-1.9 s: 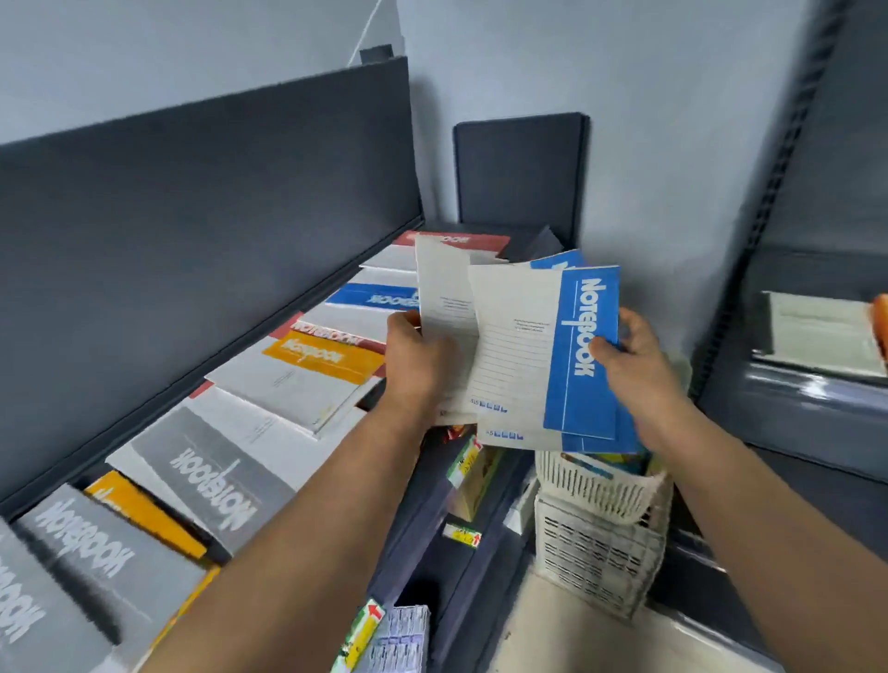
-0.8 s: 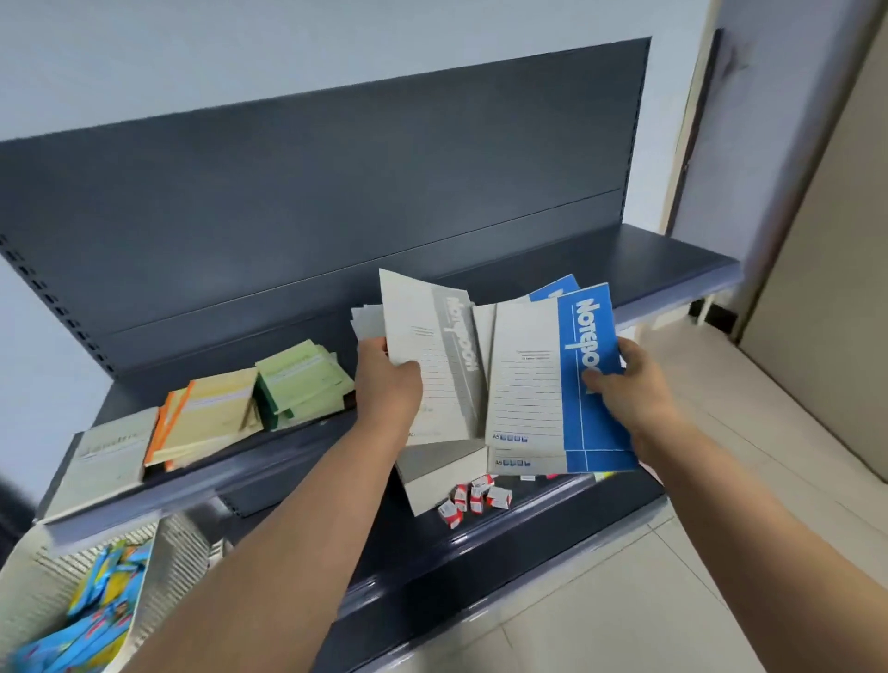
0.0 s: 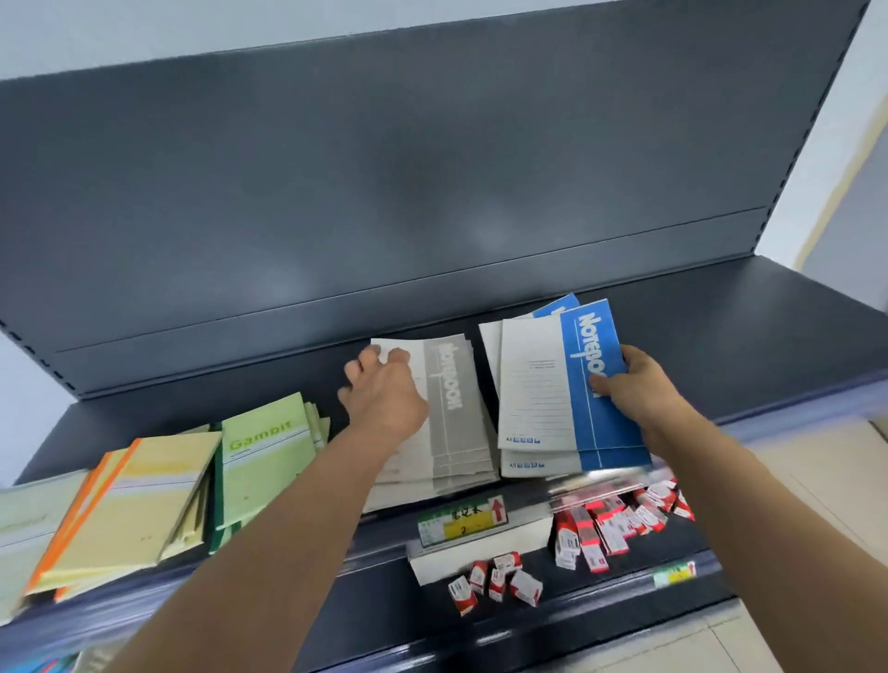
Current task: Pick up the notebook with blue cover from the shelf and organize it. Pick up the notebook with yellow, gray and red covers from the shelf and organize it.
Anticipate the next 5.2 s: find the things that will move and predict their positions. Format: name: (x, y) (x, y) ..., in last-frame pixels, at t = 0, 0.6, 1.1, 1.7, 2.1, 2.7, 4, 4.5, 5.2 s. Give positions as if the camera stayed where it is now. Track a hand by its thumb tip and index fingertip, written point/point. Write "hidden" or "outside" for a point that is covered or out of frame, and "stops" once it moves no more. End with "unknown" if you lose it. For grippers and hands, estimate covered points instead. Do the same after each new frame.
gray-covered notebook: (427, 409) (433, 403) (443, 387) hidden hidden hidden hidden hidden hidden
left hand: (401, 403)/(399, 353) (463, 385)/(466, 365) (284, 546)/(281, 519) unknown
right hand: (589, 375)/(593, 360) (563, 383)/(551, 361) (360, 474)/(349, 447) unknown

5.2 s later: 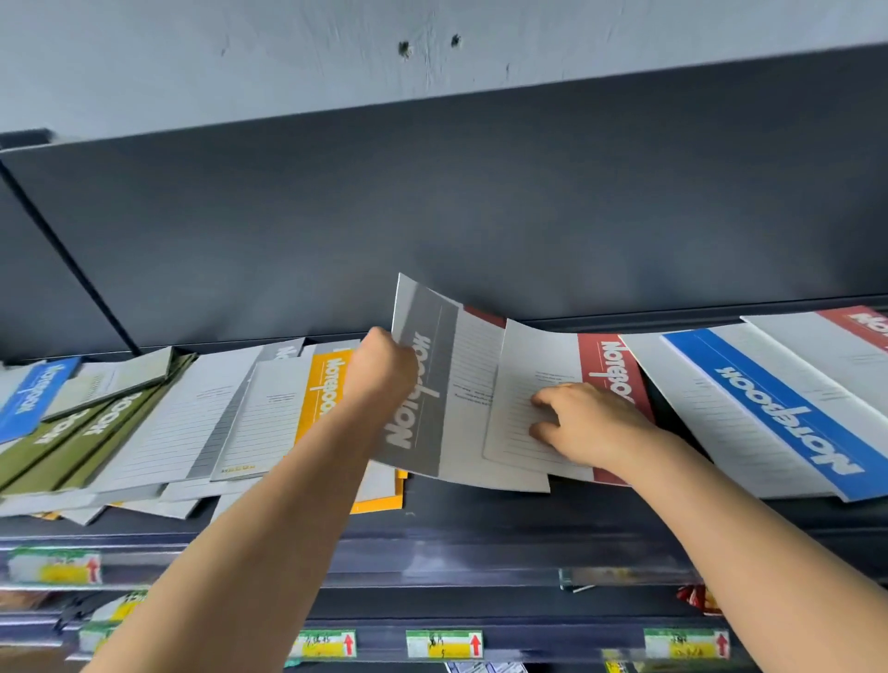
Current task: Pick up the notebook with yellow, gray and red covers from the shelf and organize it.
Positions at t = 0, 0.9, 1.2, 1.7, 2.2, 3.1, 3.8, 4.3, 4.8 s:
gray-covered notebook: (451, 402) (550, 367) (670, 374) (699, 386) (602, 382) (543, 393) (584, 420) (339, 407) (345, 404)
red-covered notebook: (480, 319) (431, 383) (548, 396) (590, 417) (504, 408) (504, 408) (504, 408) (504, 408) (511, 413)
blue-covered notebook: (749, 413) (749, 413) (749, 413) (749, 413) (799, 414) (720, 417) (580, 518) (318, 494) (285, 406)
left hand: (396, 350)/(399, 353) (417, 330)/(422, 341) (503, 347)/(508, 358) (560, 347)/(553, 352) (560, 354)/(574, 349) (507, 368)/(516, 363) (527, 385)/(521, 386) (258, 386)/(265, 391) (495, 414)/(465, 398)
right hand: (527, 420)/(531, 401) (616, 363)/(602, 349) (761, 379)/(729, 370) (799, 383)/(764, 373) (792, 412)/(773, 395) (706, 419)/(691, 366) (664, 400)/(650, 350) (449, 420)/(443, 402) (555, 419)/(560, 387)

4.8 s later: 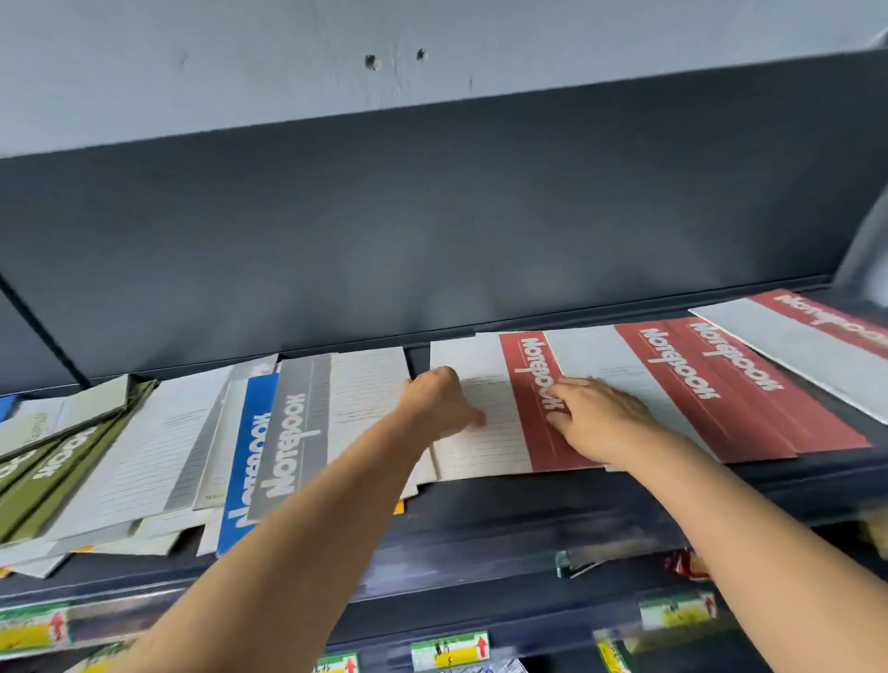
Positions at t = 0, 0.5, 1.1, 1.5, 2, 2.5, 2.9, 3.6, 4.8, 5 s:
red-covered notebook: (506, 405) (584, 392) (580, 332) (701, 376) (727, 373) (727, 373) (727, 373) hidden hidden hidden
red-covered notebooks (pair): (687, 391) (706, 393) (717, 393) (797, 416) (797, 416) (797, 416) (797, 416) (758, 457) hidden hidden
red-covered notebook: (819, 340) (819, 340) (819, 340) (819, 340) (825, 356) (790, 334) (669, 367) (691, 370) outside hidden
left hand: (485, 411)/(454, 398) (566, 395)/(497, 365) (507, 301)/(510, 305) (618, 360)/(622, 362) (776, 355)/(767, 364) (820, 324)/(812, 325) (675, 358)/(661, 359) (704, 356)/(688, 351) outside unknown
right hand: (544, 410)/(544, 380) (655, 396)/(650, 372) (678, 388)/(641, 369) (816, 358)/(798, 339) (853, 373)/(869, 358) outside (743, 367)/(746, 342) (769, 375)/(769, 347) unknown

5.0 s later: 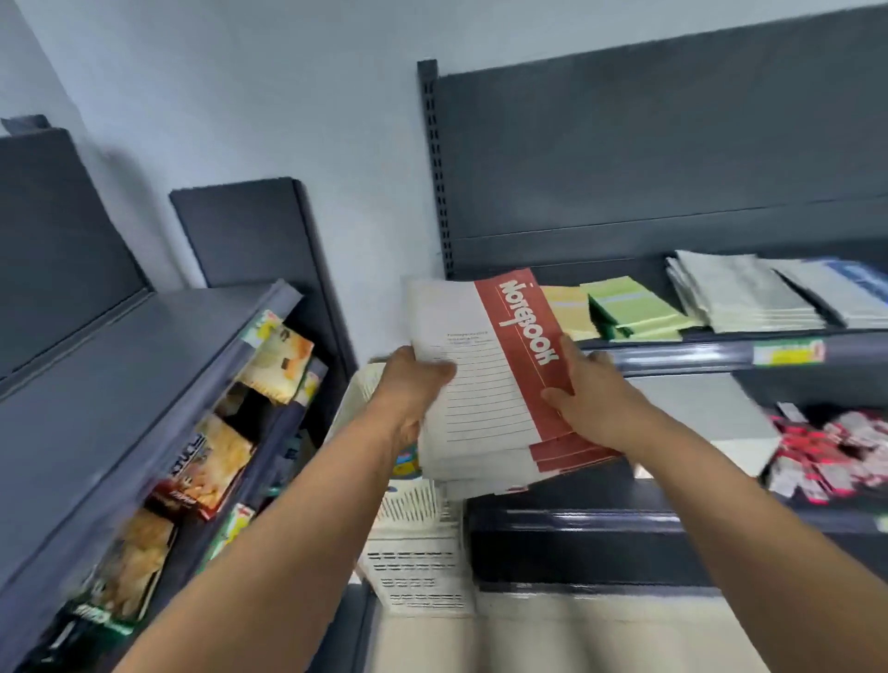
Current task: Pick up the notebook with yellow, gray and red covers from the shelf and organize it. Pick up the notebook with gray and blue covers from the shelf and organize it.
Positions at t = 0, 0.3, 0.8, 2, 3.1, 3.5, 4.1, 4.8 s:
red-covered notebook: (499, 375) (877, 386) outside outside hidden hidden hidden hidden
left hand: (453, 372)/(451, 358) (831, 393)/(824, 359) outside outside (841, 371)/(795, 370) (691, 572)/(641, 575) outside unknown
right hand: (539, 382)/(559, 326) outside outside outside (858, 328)/(818, 324) (690, 455)/(631, 436) (321, 593)/(254, 577) outside

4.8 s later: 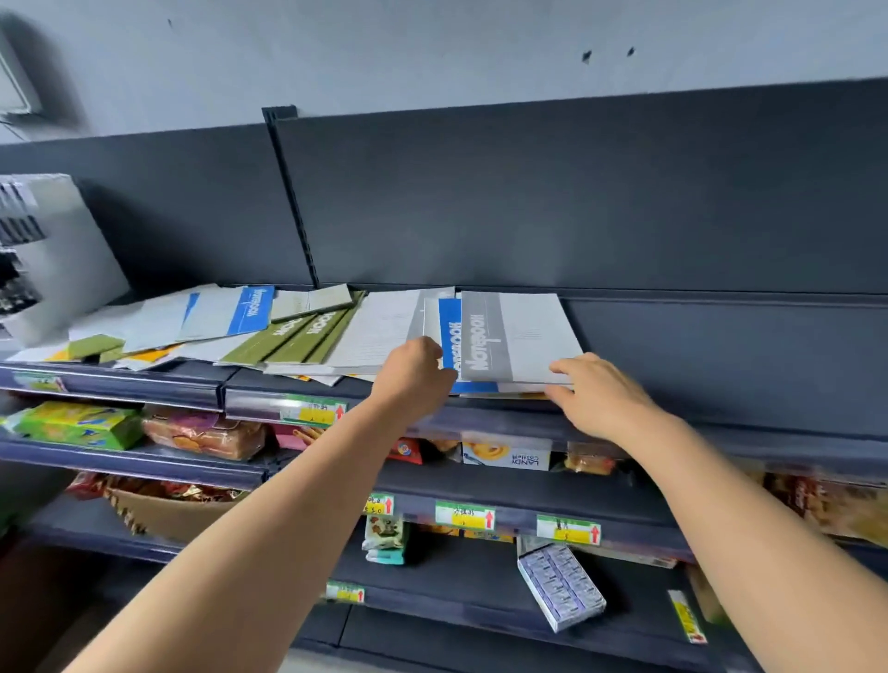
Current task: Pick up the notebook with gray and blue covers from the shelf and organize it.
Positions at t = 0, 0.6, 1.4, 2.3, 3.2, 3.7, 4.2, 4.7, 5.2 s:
gray-covered notebook: (516, 336) (511, 347) (574, 354) (449, 318) (466, 310) (422, 281) (454, 318) (404, 286) (422, 255)
blue-covered notebook: (451, 340) (456, 382) (515, 364) (386, 350) (380, 312) (411, 332) (448, 362) (481, 335) (479, 342)
gray-covered notebook: (382, 327) (382, 327) (382, 327) (377, 315) (401, 286) hidden hidden hidden hidden
left hand: (445, 368)/(439, 353) (468, 339)/(454, 336) (535, 332)/(525, 318) (376, 315)/(369, 312) (386, 306)/(387, 307) (383, 280)/(376, 283) (405, 305)/(404, 320) (344, 270)/(350, 279) (366, 267)/(371, 277)
right hand: (546, 379)/(550, 358) (534, 375)/(545, 326) (571, 377)/(604, 349) (490, 324)/(482, 292) (503, 330)/(496, 303) (462, 303)/(484, 277) (511, 327)/(515, 313) (548, 331)/(546, 315) (546, 336)/(528, 316)

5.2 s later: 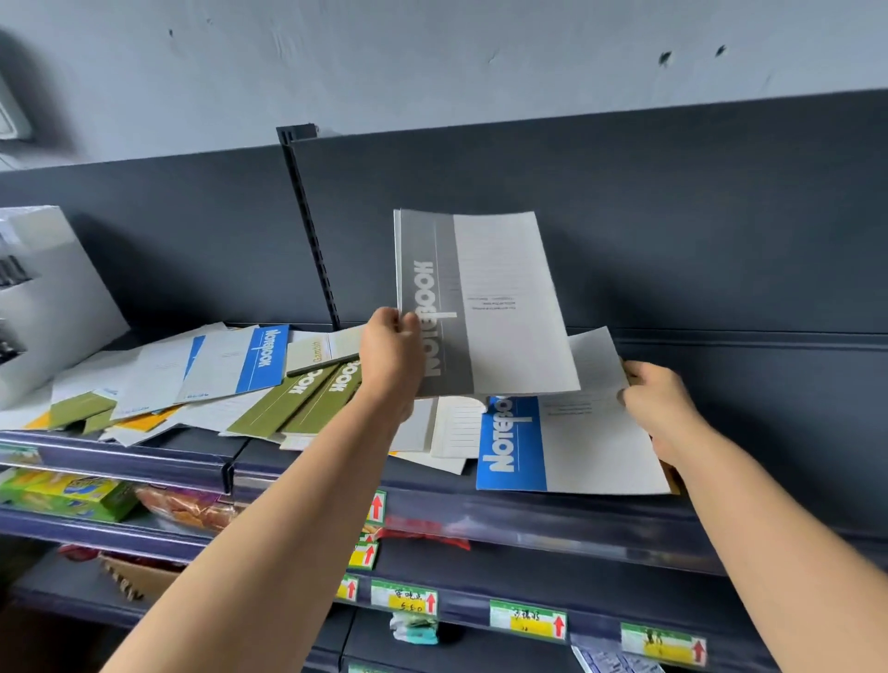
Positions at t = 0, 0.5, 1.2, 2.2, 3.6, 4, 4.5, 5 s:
small yellow-covered notebook: (531, 387) (531, 387) (531, 387) (628, 401) (636, 393) (642, 404) (638, 392) (633, 452)
gray-covered notebook: (479, 305) (540, 405) (822, 435) (794, 428) hidden hidden hidden hidden
blue-covered notebook: (569, 430) (578, 482) outside outside outside hidden hidden hidden
gray-covered notebook: hidden hidden (495, 396) (506, 396) (799, 428) (807, 427) stops
gray-covered notebook: hidden hidden hidden (532, 475) (532, 475) (563, 418) (538, 380) (568, 364)
left hand: (405, 318)/(412, 332) (458, 399)/(466, 406) (706, 429)/(695, 428) (467, 398)/(448, 394) (714, 400)/(720, 399) (561, 386)/(540, 372) (481, 358)/(478, 355) (505, 349)/(513, 352)
right hand: (627, 398)/(601, 371) (602, 382)/(592, 382) (871, 438)/(851, 410) (586, 415)/(603, 415) outside (675, 410)/(657, 391) (599, 435)/(599, 406) (630, 374)/(630, 356)

